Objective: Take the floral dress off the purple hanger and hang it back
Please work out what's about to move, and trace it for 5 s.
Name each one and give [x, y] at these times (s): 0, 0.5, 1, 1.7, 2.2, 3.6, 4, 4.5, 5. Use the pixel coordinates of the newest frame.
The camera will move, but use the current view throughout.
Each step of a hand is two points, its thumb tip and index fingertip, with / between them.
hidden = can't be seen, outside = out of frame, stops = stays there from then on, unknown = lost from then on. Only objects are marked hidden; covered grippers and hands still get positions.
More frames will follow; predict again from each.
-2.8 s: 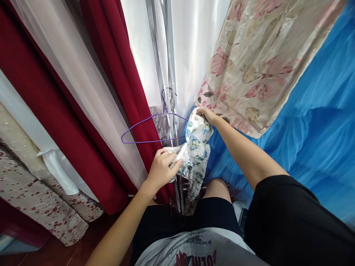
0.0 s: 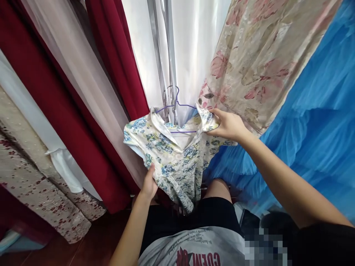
white dress with blue flowers: [175, 159] [176, 165] [175, 164] [181, 157] [183, 163] [202, 160] [194, 188] [198, 185] [178, 167]
purple wire hanger: [176, 115] [178, 124] stops
left hand: [154, 161]/[158, 155] [172, 185]/[168, 176] [167, 186]/[163, 179] [186, 171]/[188, 176] [181, 156]/[181, 153] [194, 153]/[196, 158] [188, 159]/[189, 163] [184, 204]/[179, 200] [142, 154]/[143, 152]
right hand: [207, 132]/[207, 112] [195, 161]/[194, 155] [186, 165]/[188, 169] [187, 156]/[189, 160] [180, 124]/[183, 127] [196, 162]/[193, 152] [185, 174]/[186, 179] [209, 145]/[205, 154] [193, 138]/[197, 142]

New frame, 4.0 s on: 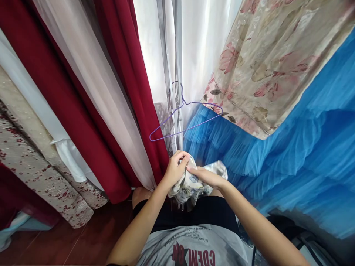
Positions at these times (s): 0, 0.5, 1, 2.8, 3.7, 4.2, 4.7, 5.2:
white dress with blue flowers: [194, 185] [199, 182] [179, 163] [182, 158] hidden hidden [171, 162] [172, 160]
purple wire hanger: [185, 118] [185, 118] [185, 118] [185, 118] hidden hidden [169, 121] [169, 121]
left hand: [190, 155]/[190, 159] [183, 200]/[178, 195] [143, 148]/[145, 146] [139, 130]/[140, 131] unknown
right hand: [186, 170]/[187, 175] [213, 143]/[208, 152] [197, 135]/[200, 139] [221, 122]/[209, 127] [219, 249]/[191, 211] [216, 223]/[197, 210] [195, 191]/[190, 189] [186, 170]/[191, 178]

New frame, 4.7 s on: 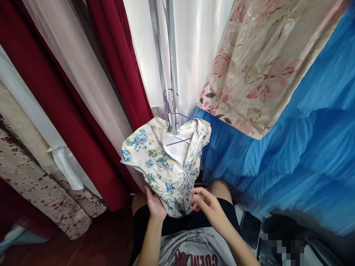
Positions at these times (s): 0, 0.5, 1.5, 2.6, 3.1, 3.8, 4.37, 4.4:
white dress with blue flowers: [169, 166] [170, 164] [175, 159] [181, 165] [189, 197] [203, 160] [178, 164] [178, 164]
left hand: [157, 179]/[166, 173] [155, 184]/[154, 181] [181, 181]/[185, 179] [150, 160]/[149, 164] [195, 167]/[195, 155] [188, 170]/[191, 172] [138, 158]/[134, 160] [136, 156]/[132, 158]
right hand: [194, 194]/[189, 193] [184, 173]/[190, 182] [171, 130]/[172, 134] [191, 164]/[194, 171] [187, 176]/[182, 172] [208, 113]/[212, 116] [190, 122]/[192, 123] [191, 122]/[192, 124]

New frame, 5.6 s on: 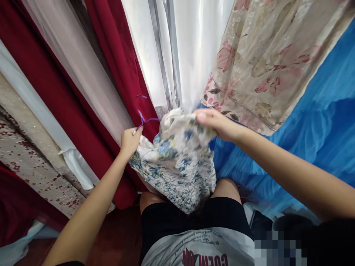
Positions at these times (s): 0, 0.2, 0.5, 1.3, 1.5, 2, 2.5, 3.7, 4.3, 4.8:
white dress with blue flowers: [179, 163] [142, 220] [129, 218] [175, 155] [184, 162] [182, 160] [182, 161] [182, 154] [189, 157] [199, 157]
purple wire hanger: [145, 126] [112, 177] [131, 180] [177, 111] [178, 123] stops
left hand: [143, 126]/[136, 138] [108, 136]/[127, 153] [162, 134]/[161, 148] [172, 168]/[169, 161] [183, 181]/[179, 176] [185, 194]/[182, 186] [166, 188]/[164, 185] [189, 182]/[191, 180] [158, 117]/[160, 119] [171, 149]/[171, 154]
right hand: [199, 120]/[194, 126] [197, 168]/[186, 162] [184, 177]/[170, 143] [206, 130]/[204, 106] [211, 139]/[204, 115] [189, 177]/[192, 182] [201, 176]/[205, 183] [190, 124]/[189, 129] [188, 139]/[193, 143] [214, 147]/[215, 151]

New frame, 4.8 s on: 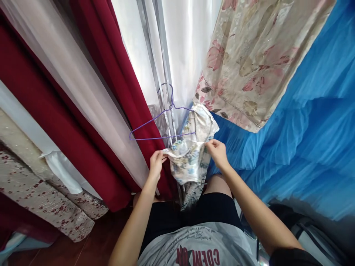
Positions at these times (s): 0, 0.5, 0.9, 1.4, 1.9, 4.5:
white dress with blue flowers: [191, 155] [192, 186] [182, 196] [198, 195] [172, 156] hidden
left hand: [164, 148]/[164, 153] [199, 154]/[200, 157] [174, 157]/[181, 164] [166, 198]/[160, 200] [141, 131]/[146, 131] unknown
right hand: [206, 145]/[207, 149] [195, 179]/[188, 170] [195, 160]/[180, 178] [223, 174]/[211, 160] [189, 131]/[189, 132] [269, 219]/[231, 204]

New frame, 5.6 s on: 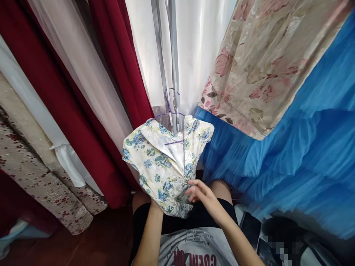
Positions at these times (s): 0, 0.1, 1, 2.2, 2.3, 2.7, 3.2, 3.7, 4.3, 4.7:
white dress with blue flowers: hidden [169, 166] [169, 163] [174, 158] [175, 157] [176, 155] [175, 159] [175, 153] [188, 192] [205, 201]
right hand: [191, 187]/[187, 185] [185, 180]/[185, 179] [181, 174]/[184, 176] [175, 177]/[179, 182] [177, 164]/[181, 171] [174, 124]/[176, 130] [175, 132]/[178, 137] [179, 157]/[182, 161] [185, 191]/[182, 181] [207, 181]/[203, 184]

